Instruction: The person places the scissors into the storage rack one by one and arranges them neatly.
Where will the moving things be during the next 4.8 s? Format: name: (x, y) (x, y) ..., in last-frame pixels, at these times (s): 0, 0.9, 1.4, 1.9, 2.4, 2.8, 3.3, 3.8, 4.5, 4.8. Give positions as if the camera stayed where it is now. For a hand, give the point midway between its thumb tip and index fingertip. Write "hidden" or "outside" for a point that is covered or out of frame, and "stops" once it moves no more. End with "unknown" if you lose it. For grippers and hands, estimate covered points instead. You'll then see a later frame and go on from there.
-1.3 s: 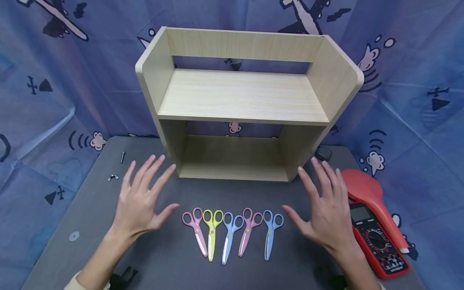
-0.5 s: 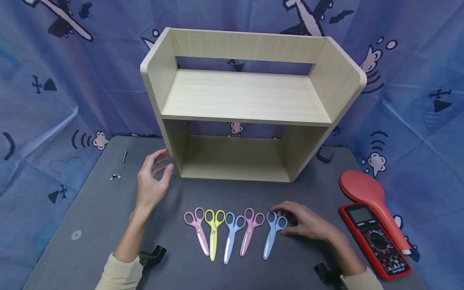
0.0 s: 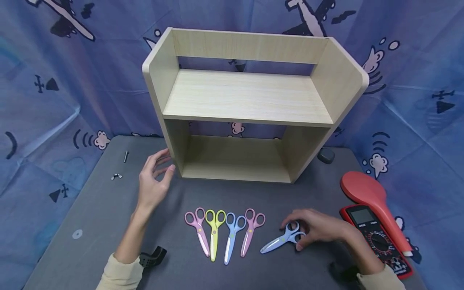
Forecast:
light blue scissors: (285, 238) (258, 137) (202, 90) (184, 93) stops
pink scissors: (251, 228) (251, 228) (251, 228) (251, 228) (251, 228) (251, 228) (251, 228) (259, 237) (251, 170) (240, 111)
right hand: (295, 235) (274, 155) (209, 105) (191, 104) (208, 115) (251, 191) (262, 216) (273, 237) (272, 183) (254, 128)

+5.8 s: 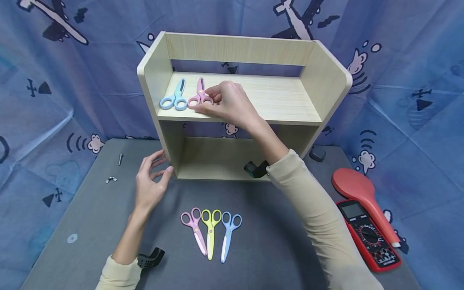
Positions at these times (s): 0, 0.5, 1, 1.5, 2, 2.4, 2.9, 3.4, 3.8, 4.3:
light blue scissors: (228, 231) (228, 231) (228, 231) (231, 233) (236, 240) (237, 222) (240, 122) (234, 93) (228, 93) (227, 93)
right hand: (207, 105) (230, 129) (237, 205) (243, 223) (252, 240) (255, 226) (258, 138) (242, 105) (235, 104) (238, 107)

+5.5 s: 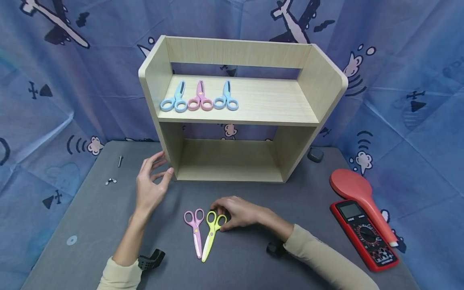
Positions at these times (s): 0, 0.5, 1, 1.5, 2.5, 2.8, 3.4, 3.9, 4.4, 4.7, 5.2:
yellow scissors: (212, 232) (228, 237) (233, 206) (258, 100) (250, 95) stops
pink scissors: (196, 230) (196, 230) (196, 230) (196, 230) (196, 230) (196, 230) (196, 230) (196, 230) (210, 236) (218, 237) (247, 131)
right hand: (223, 219) (244, 238) (250, 212) (267, 113) (257, 103) (253, 113) (209, 194) (202, 217) (222, 235) (235, 237) (260, 148)

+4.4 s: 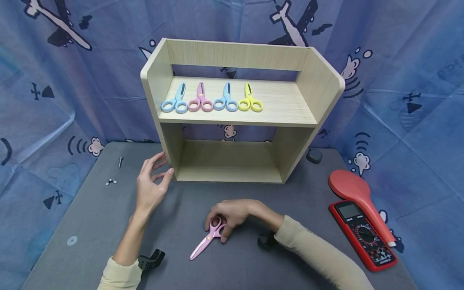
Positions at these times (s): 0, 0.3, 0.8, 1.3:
pink scissors: (210, 236) (218, 237) (246, 132) (276, 96)
right hand: (222, 235) (234, 237) (260, 149) (280, 104)

